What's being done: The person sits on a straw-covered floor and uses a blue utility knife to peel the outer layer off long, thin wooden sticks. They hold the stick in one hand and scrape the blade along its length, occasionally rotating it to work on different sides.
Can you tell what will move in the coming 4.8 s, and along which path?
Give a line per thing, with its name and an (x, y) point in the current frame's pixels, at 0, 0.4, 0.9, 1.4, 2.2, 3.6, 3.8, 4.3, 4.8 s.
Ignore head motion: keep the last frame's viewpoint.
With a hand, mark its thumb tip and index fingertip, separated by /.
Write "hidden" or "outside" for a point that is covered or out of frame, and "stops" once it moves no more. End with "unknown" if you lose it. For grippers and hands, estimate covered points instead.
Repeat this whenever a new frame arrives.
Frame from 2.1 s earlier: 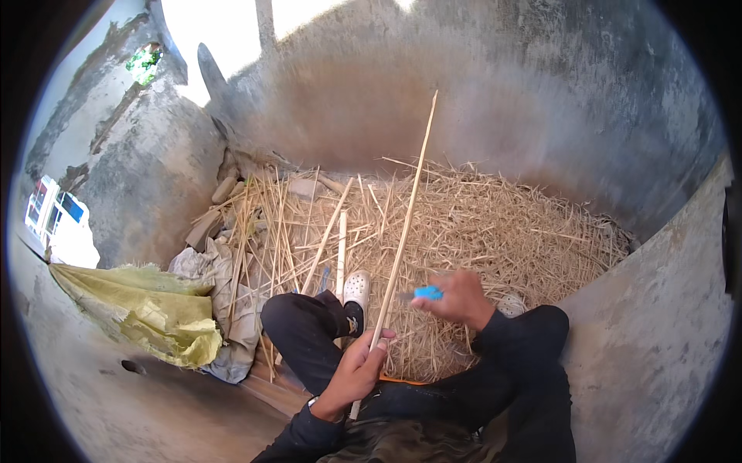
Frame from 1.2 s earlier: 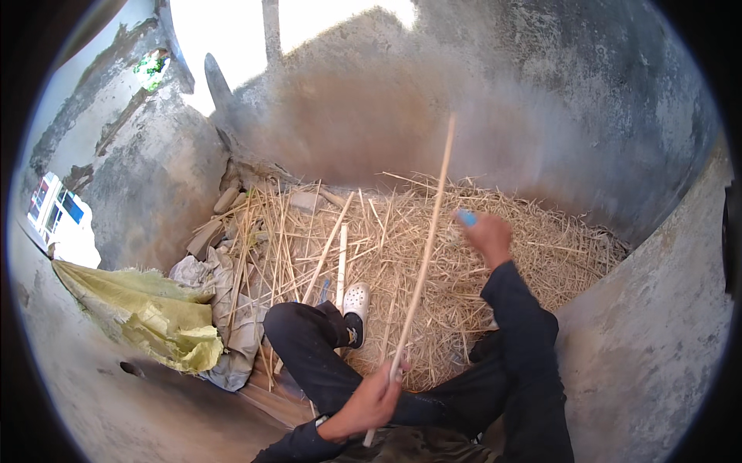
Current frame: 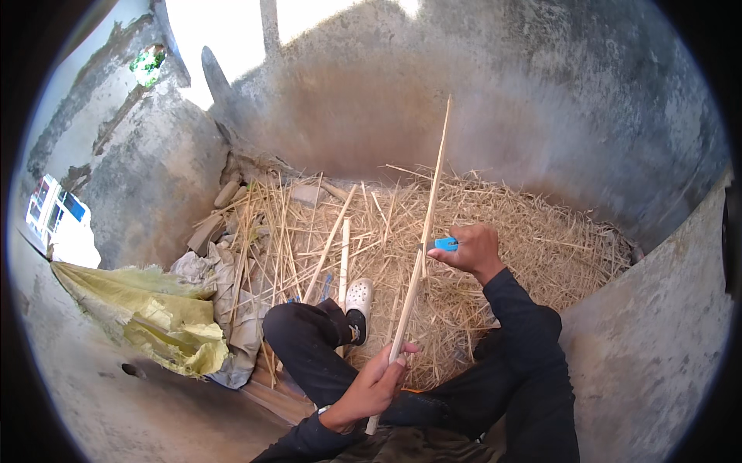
long flat wooden stick: (420, 260) (404, 236) (422, 249) (426, 251) (415, 239) (408, 240) (403, 243) (420, 262) (397, 227)
blue utility knife: (445, 244) (441, 247) (435, 252) (450, 230) (424, 293) (409, 296) (421, 267) (472, 202) (422, 290)
left hand: (405, 362)/(418, 353) (388, 350)/(399, 342) (403, 338)/(412, 326) (403, 354)/(410, 339) (391, 325)/(410, 330) (391, 336)/(405, 335) (391, 336)/(404, 334) (395, 364)/(409, 363) (381, 319)/(397, 327)
right hand: (425, 259)/(460, 249) (492, 195)/(503, 221) (412, 275)/(446, 268) (427, 245)/(459, 244) (406, 309)/(441, 292) (394, 306)/(434, 289) (404, 279)/(440, 267) (473, 197)/(491, 214) (407, 301)/(438, 287)

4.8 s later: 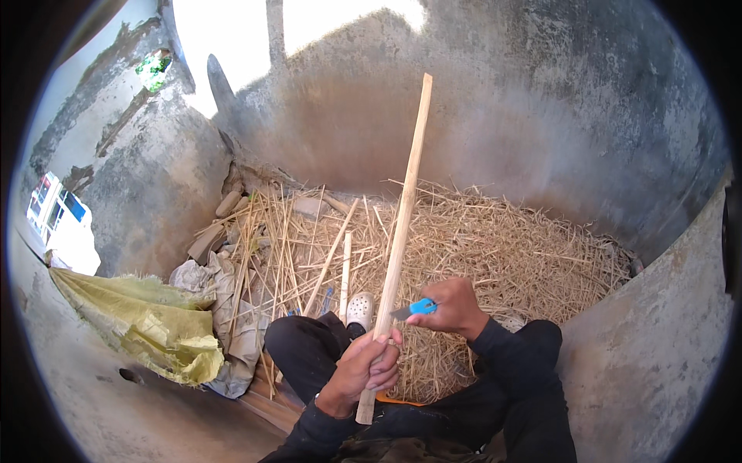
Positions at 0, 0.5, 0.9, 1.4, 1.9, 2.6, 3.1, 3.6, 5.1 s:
long flat wooden stick: (399, 245) (409, 262) (411, 269) (436, 282) (438, 284) (406, 293) (413, 290) (421, 273) (437, 291)
blue utility knife: (422, 307) (427, 285) (430, 275) (447, 264) (464, 252) (436, 274) (445, 258) (460, 219) (477, 226)
left hand: (383, 335)/(399, 343) (383, 340)/(389, 352) (387, 356)/(389, 370) (382, 393)/(381, 408) (397, 361)/(411, 356) (395, 347)/(395, 323) (391, 367)/(390, 340) (399, 354)/(398, 328) (407, 369)/(405, 343)
right hand: (408, 317)/(438, 303) (406, 301)/(435, 294) (413, 288)/(447, 277) (492, 210)/(489, 234) (446, 242)/(444, 256) (417, 290)/(447, 286) (425, 276)/(460, 264) (444, 231)/(476, 222) (464, 234)/(488, 223)

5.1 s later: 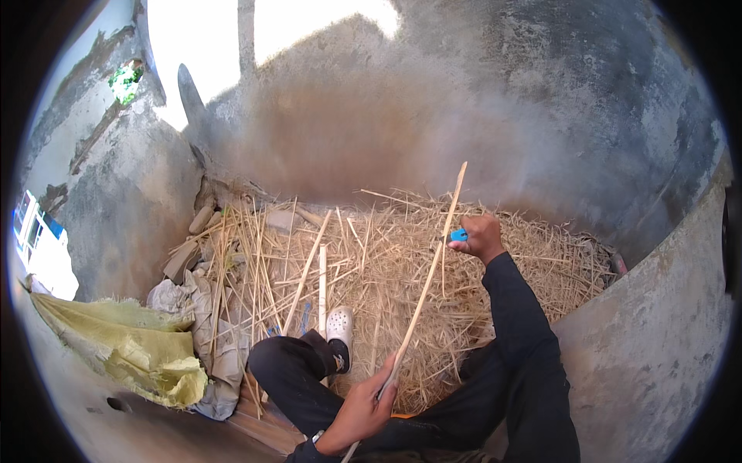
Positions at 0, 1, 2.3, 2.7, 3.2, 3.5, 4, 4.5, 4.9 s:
long flat wooden stick: (421, 306) (399, 312) (401, 318) (416, 323) (427, 335) (430, 332) (394, 321) (375, 324) (385, 326)
blue utility knife: (458, 235) (444, 257) (443, 257) (456, 236) (477, 249) (480, 249) (441, 259) (419, 296) (409, 318)
left hand: (395, 386)/(391, 360) (371, 381)/(384, 364) (381, 395)/(377, 371) (392, 399)/(389, 374) (390, 410)/(390, 385) (391, 408)/(391, 382) (372, 392)/(377, 369) (355, 369)/(370, 357) (368, 368)/(383, 355)
right hand: (445, 244)/(469, 231) (440, 246)/(459, 273) (433, 244)/(452, 266) (443, 242)/(467, 238) (468, 263)/(488, 244) (470, 262)/(488, 244) (443, 234)/(449, 272) (409, 304)/(435, 303) (397, 329)/(425, 320)

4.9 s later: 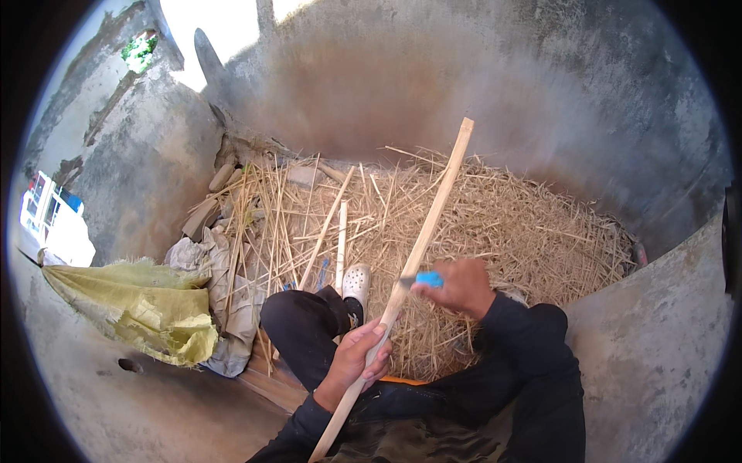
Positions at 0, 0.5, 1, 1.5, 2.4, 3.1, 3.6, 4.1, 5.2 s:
long flat wooden stick: (402, 286) (404, 277) (473, 284) (420, 258) (416, 258) (477, 286) (409, 272) (397, 269) (247, 236)
blue utility knife: (428, 279) (439, 248) (551, 185) (432, 280) (429, 273) (555, 177) (553, 262) hidden hidden
left hand: (380, 329)/(397, 317) (378, 336)/(392, 324) (386, 390)/(402, 380) (379, 316)/(398, 325) (374, 325)/(392, 334) (397, 378)/(410, 390) (385, 335)/(393, 325) (387, 310)/(388, 299) (287, 273)/(286, 253)
right hand: (414, 290)/(444, 283) (422, 259)/(452, 255) (538, 176)/(543, 197) (425, 279)/(451, 269) (416, 278)/(447, 270) (548, 162)/(549, 188) (551, 262)/(547, 276) (483, 397)/(486, 403) (475, 404)/(479, 410)

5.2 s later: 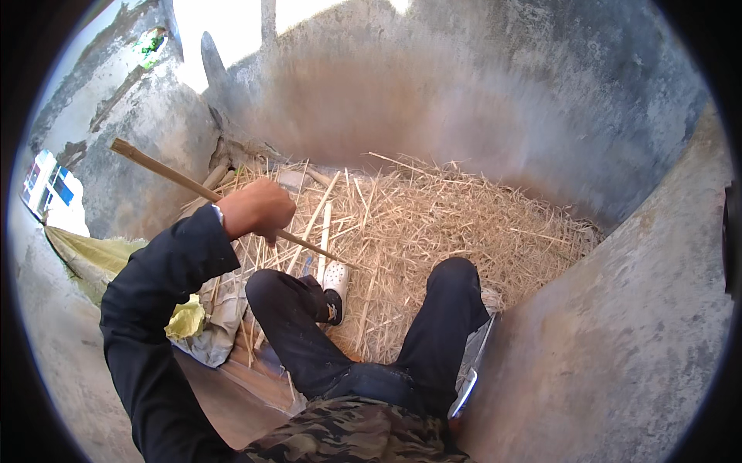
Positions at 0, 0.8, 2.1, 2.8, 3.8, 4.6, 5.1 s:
long flat wooden stick: (238, 210) (338, 165) (343, 170) (355, 166) (342, 163) (324, 169) (327, 164)
long steel machete: hidden hidden hidden hidden (497, 338) (351, 243) (353, 237)
left hand: (269, 245)/(269, 227) (342, 163)/(336, 164) (346, 167)/(341, 170) (363, 170)/(355, 173) (351, 163)/(345, 166) (333, 170)/(329, 173) (339, 173)/(336, 173)
right hand: (452, 401)/(456, 408) (449, 397)/(454, 403) (446, 428)/(448, 433) (447, 426)/(449, 430) (480, 359)/(484, 358) (346, 279)/(350, 279) (347, 279)/(350, 276)

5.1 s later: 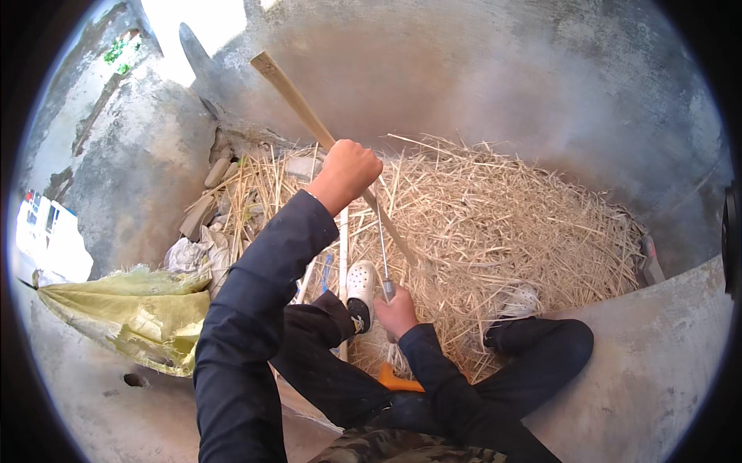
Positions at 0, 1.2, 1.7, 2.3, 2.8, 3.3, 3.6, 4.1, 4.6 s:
long flat wooden stick: (345, 166) (396, 171) (379, 170) (370, 175) (379, 165) (363, 154) (342, 163) (348, 163) (360, 163)
long steel machete: (383, 247) (401, 265) (381, 223) (414, 283) (415, 286) (416, 276) (383, 247) (416, 285) (408, 272)
left hand: (363, 176)/(358, 177) (319, 35)/(362, 88) (266, 57)/(324, 99) (254, 68)/(315, 109) (276, 52)/(322, 95) (268, 51)/(309, 84) (238, 68)/(279, 93) (251, 63)/(291, 91) (260, 60)/(301, 89)
right hand: (379, 297)/(382, 292) (394, 312)/(398, 302) (381, 308)/(384, 296) (401, 314)/(404, 304) (407, 314)/(410, 312) (404, 312)/(410, 314) (392, 303)/(396, 296) (407, 318)/(409, 319) (408, 312)/(413, 308)

